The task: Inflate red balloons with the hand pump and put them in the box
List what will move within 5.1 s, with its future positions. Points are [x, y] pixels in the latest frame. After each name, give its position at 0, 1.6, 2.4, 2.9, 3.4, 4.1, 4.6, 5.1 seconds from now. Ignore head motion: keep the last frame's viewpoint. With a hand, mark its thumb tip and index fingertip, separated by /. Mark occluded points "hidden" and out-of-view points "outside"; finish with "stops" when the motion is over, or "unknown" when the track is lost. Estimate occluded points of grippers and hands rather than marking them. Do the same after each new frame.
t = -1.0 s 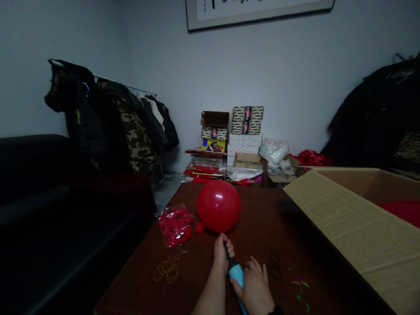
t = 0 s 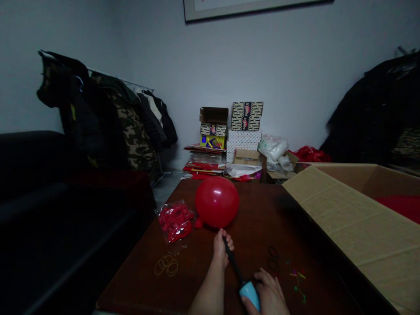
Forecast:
blue and black hand pump: [244, 285] [243, 288] [237, 275] [238, 279] [238, 278] [239, 282] [236, 275] [236, 270]

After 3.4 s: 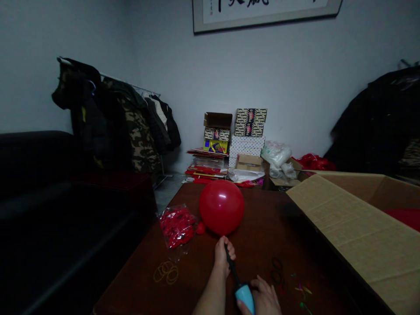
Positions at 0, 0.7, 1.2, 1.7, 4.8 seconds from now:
blue and black hand pump: [241, 289] [241, 292] [238, 285] [239, 280] [240, 286]

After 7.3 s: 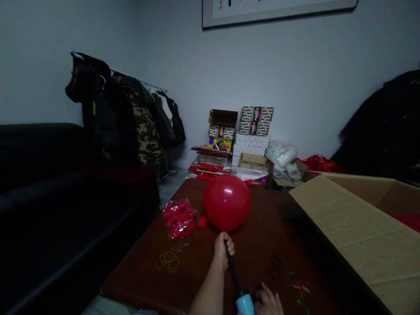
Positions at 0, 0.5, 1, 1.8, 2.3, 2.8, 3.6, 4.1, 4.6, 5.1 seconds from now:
blue and black hand pump: [240, 292] [237, 281] [239, 281] [240, 289] [241, 287] [238, 277] [238, 282] [239, 281] [237, 275] [237, 276]

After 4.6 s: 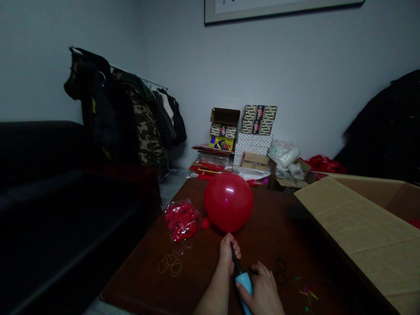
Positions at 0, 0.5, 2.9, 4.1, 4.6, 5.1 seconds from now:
inflated red balloon: [228, 203] [231, 202] [227, 201] [234, 201] [236, 204] [238, 207]
blue and black hand pump: [242, 280] [242, 282] [273, 307] [270, 305] [252, 288] [253, 298]
left hand: [231, 232]/[232, 241] [231, 232]/[232, 240] [240, 232]/[242, 230] [238, 227]/[240, 231] [239, 233]/[240, 241] [235, 235]/[236, 243]
right hand: [241, 283]/[248, 276] [240, 280]/[245, 276] outside outside [254, 284]/[258, 283] unknown

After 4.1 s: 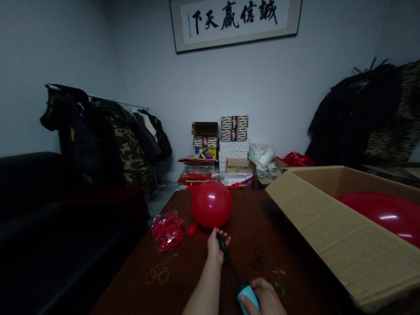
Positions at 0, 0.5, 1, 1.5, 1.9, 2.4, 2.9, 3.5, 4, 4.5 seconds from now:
blue and black hand pump: [242, 287] [229, 277] [232, 287] [230, 285] [228, 279] [233, 292] [237, 302] [229, 278] [235, 296] [233, 297]
left hand: [216, 228]/[218, 231] [217, 232]/[219, 240] [216, 235]/[217, 243] stops
right hand: [244, 295]/[249, 294] [228, 272]/[233, 272] unknown

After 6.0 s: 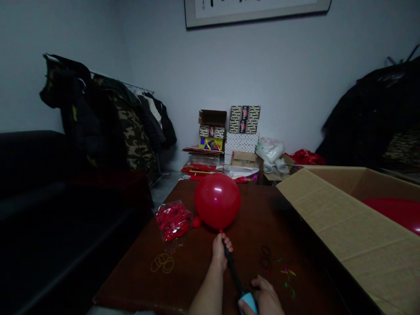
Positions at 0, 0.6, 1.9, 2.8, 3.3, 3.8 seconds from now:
blue and black hand pump: [241, 292] [235, 275] [241, 288] [237, 282] stops

